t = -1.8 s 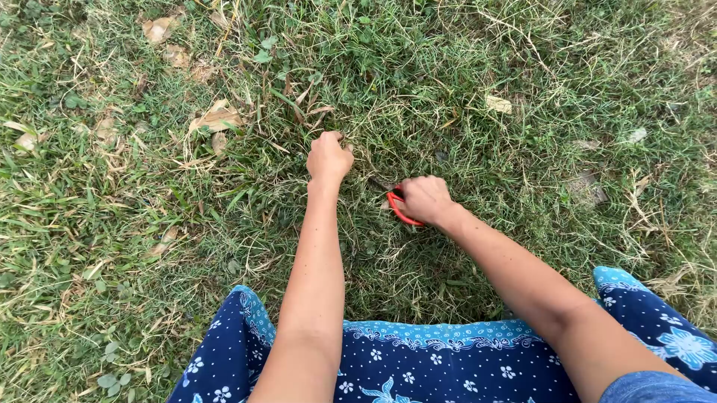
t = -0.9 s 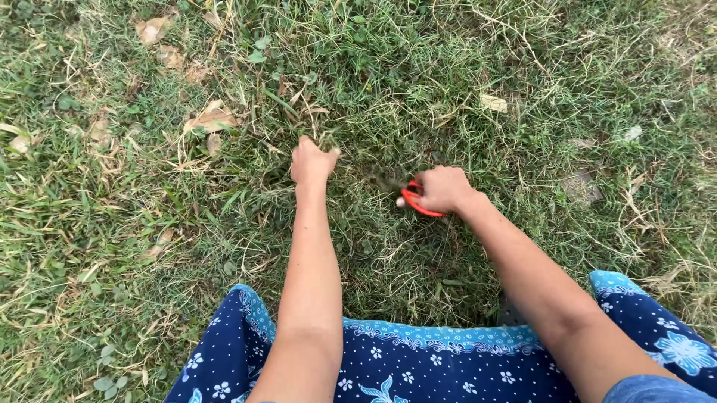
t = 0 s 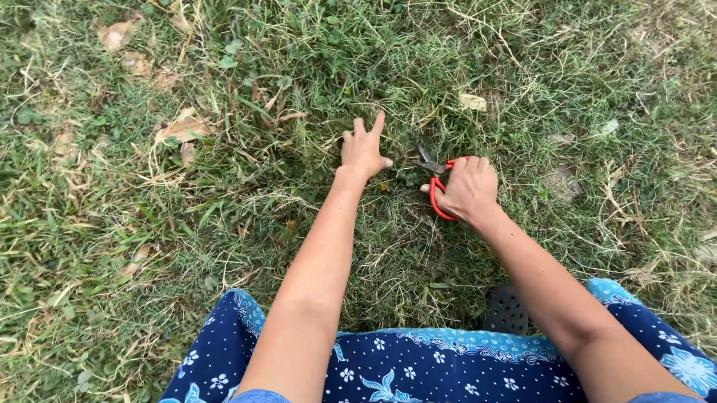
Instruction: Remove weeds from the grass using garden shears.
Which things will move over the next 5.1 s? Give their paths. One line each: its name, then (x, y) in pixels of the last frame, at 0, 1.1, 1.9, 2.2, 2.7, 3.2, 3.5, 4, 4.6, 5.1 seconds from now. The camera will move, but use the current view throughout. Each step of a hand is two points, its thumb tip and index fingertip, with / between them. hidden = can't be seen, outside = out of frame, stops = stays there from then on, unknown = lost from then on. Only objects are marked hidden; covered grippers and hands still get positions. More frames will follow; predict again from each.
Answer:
red-handled garden shears: (437, 174) (421, 166) (444, 164) (441, 164) (413, 160) (425, 171) (418, 149) (433, 159) (418, 160) (417, 153)
left hand: (387, 168)/(381, 115) (379, 127)/(369, 118) (353, 129)/(339, 106) (395, 167)/(386, 137) (378, 142)/(371, 135) (376, 139)/(365, 133) (376, 139)/(364, 136) (378, 139)/(366, 139) (381, 138)/(362, 131) (374, 147)/(361, 143)
right hand: (421, 187)/(466, 173) (399, 174)/(442, 153) (422, 163)/(450, 178) (424, 167)/(456, 177) (398, 177)/(436, 154) (406, 182)/(450, 177) (399, 162)/(441, 143) (423, 165)/(459, 157) (400, 167)/(439, 172) (407, 135)/(420, 164)

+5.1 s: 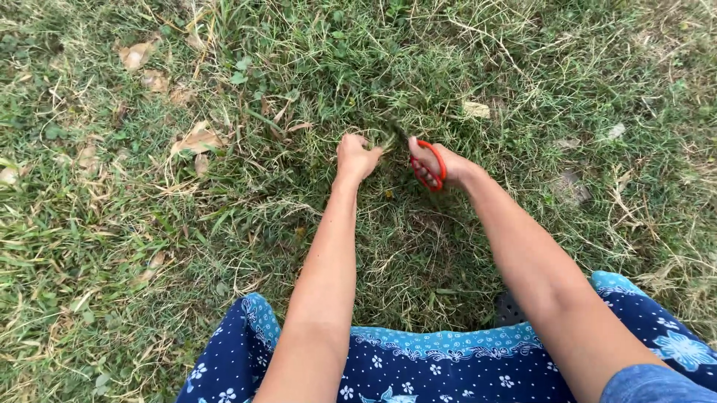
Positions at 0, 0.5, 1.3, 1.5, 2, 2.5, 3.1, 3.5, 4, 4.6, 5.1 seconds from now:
red-handled garden shears: (419, 156) (424, 165) (438, 173) (445, 169) (431, 175) (424, 177) (397, 180) (382, 179) (363, 182) (408, 171) (381, 171)
left hand: (377, 151)/(365, 148) (365, 152)/(350, 145) (353, 174)/(348, 131) (404, 190)/(394, 150) (337, 192)/(330, 190) (348, 175)/(371, 152) (343, 178)/(348, 139) (335, 159)/(323, 157) (327, 159)/(323, 157) (342, 146)/(342, 122) (346, 148)/(343, 147)
right hand: (408, 138)/(422, 166) (405, 186)/(450, 170) (424, 188)/(457, 177) (430, 176)/(460, 171) (418, 185)/(443, 175) (410, 181)/(439, 177) (387, 190)/(418, 175) (375, 190)/(406, 172) (367, 187)/(384, 182) (397, 183)/(431, 166) (382, 180)/(402, 165)

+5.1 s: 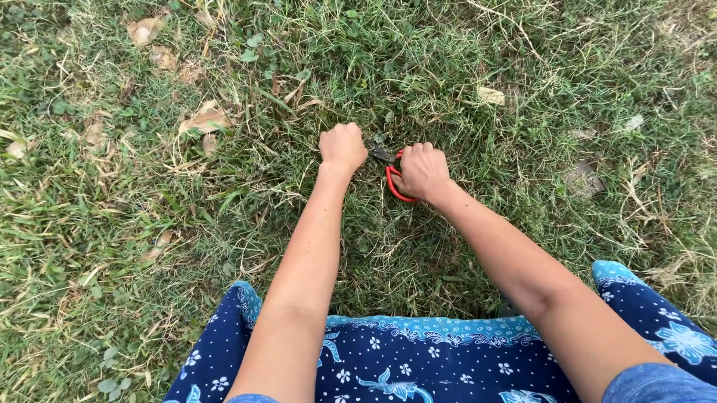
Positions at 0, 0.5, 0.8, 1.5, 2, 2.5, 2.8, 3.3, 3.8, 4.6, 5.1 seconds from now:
red-handled garden shears: (391, 165) (438, 162) (438, 185) (432, 188) (453, 173) (474, 182) (442, 183) (465, 184) (433, 178) (505, 175) (490, 187)
weed with small yellow flower: (405, 180) (405, 180) (405, 180) (405, 180) (411, 175) (416, 171) (415, 171) (422, 167) (416, 162) (370, 138) (370, 138)
left hand: (355, 140)/(352, 138) (410, 205)/(389, 172) (360, 198)/(356, 194) (402, 202)/(367, 177) (401, 196)/(397, 192) (407, 182)/(392, 191) (404, 185)/(393, 192) (390, 176)/(382, 181) (388, 185)/(382, 194) (450, 207)/(454, 150) (437, 159)/(436, 160)
right hand: (392, 174)/(414, 159) (424, 179)/(461, 155) (433, 198)/(457, 175) (427, 207)/(455, 179) (445, 194)/(465, 161) (471, 200)/(489, 168) (432, 204)/(465, 175) (455, 198)/(486, 176) (419, 188)/(452, 177) (501, 197)/(518, 163) (489, 202)/(514, 177)

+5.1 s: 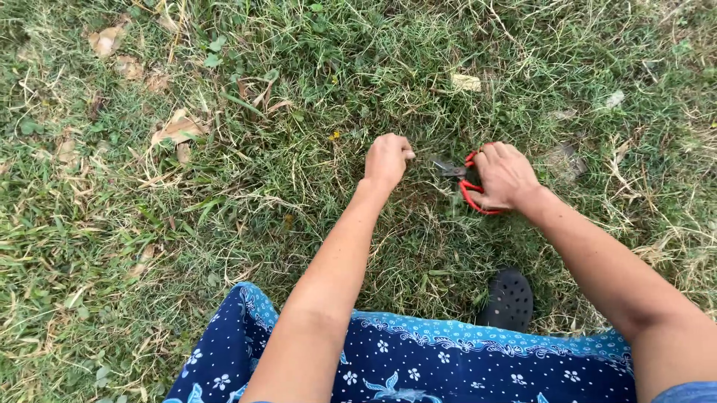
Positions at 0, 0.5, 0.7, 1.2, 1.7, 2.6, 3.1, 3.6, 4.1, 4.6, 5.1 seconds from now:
red-handled garden shears: (464, 176) (438, 171) (437, 178) (494, 143) (474, 144) (457, 148) (482, 141) (471, 138) (467, 139) (471, 137) (447, 126)
left hand: (409, 151)/(408, 152) (401, 160)/(400, 157) (390, 162)/(393, 157) (392, 130)/(387, 87) (413, 92)/(416, 89) (407, 133)/(402, 97) (425, 112)/(420, 96) (443, 135)/(442, 96) (425, 104)/(429, 100) (423, 97)/(422, 96) (414, 108)/(413, 104)
right hand: (463, 191)/(486, 164) (432, 185)/(460, 162) (432, 180)/(460, 170) (487, 163)/(517, 134) (460, 159)/(502, 143) (443, 161)/(483, 152) (476, 149)/(509, 131) (461, 146)/(496, 122) (462, 145)/(485, 134) (458, 154)/(496, 141) (437, 140)/(475, 105)

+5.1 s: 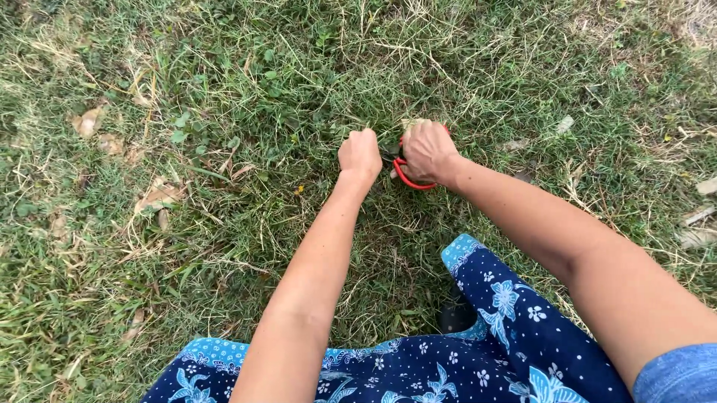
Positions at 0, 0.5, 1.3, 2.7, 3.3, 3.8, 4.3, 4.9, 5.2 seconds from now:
red-handled garden shears: (399, 162) (441, 163) (430, 172) (459, 171) (429, 170) (405, 161) (407, 166) (437, 173) (469, 167)
left hand: (369, 148)/(368, 145) (368, 157)/(354, 135) (378, 166)/(377, 165) (380, 169)/(392, 153) (378, 147)/(374, 147) (382, 145)/(375, 148) (380, 147)/(374, 149) (346, 152)/(349, 143) (370, 151)/(379, 122)
right hand: (391, 176)/(422, 141) (428, 177)/(468, 156) (418, 190)/(455, 163) (456, 152)/(459, 180) (423, 175)/(450, 160) (413, 157)/(430, 149) (400, 164)/(431, 163) (426, 185)/(464, 175) (455, 179)/(493, 167)

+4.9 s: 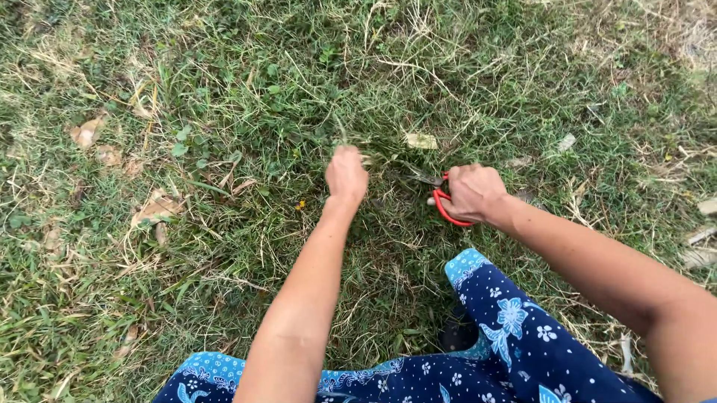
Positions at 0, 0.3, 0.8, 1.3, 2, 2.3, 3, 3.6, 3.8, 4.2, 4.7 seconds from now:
red-handled garden shears: (439, 187) (470, 182) (430, 175) (431, 179) (429, 187) (414, 183) (466, 151) (424, 166) (413, 162) stops
pale rectangular wood piece: (420, 141) (420, 141) (420, 141) (420, 141) (420, 141) (420, 141) (458, 92) (541, 18) stops
left hand: (349, 165)/(352, 155) (373, 164)/(382, 136) (403, 160)/(404, 154) (405, 159)/(406, 156) (398, 156)/(399, 151) (391, 160)/(396, 153) (350, 179)/(333, 139) (362, 154)/(357, 151) (362, 152)/(359, 134) (383, 148)/(383, 146) (382, 140)/(382, 137)
right hand: (428, 199)/(466, 189) (457, 194)/(495, 182) (432, 180)/(455, 161) (430, 184)/(457, 175) (428, 184)/(451, 179) (413, 183)/(437, 176) (448, 141)/(444, 154) (408, 180)/(450, 160) (401, 174)/(442, 157) (405, 177)/(442, 155) (404, 182)/(440, 171)

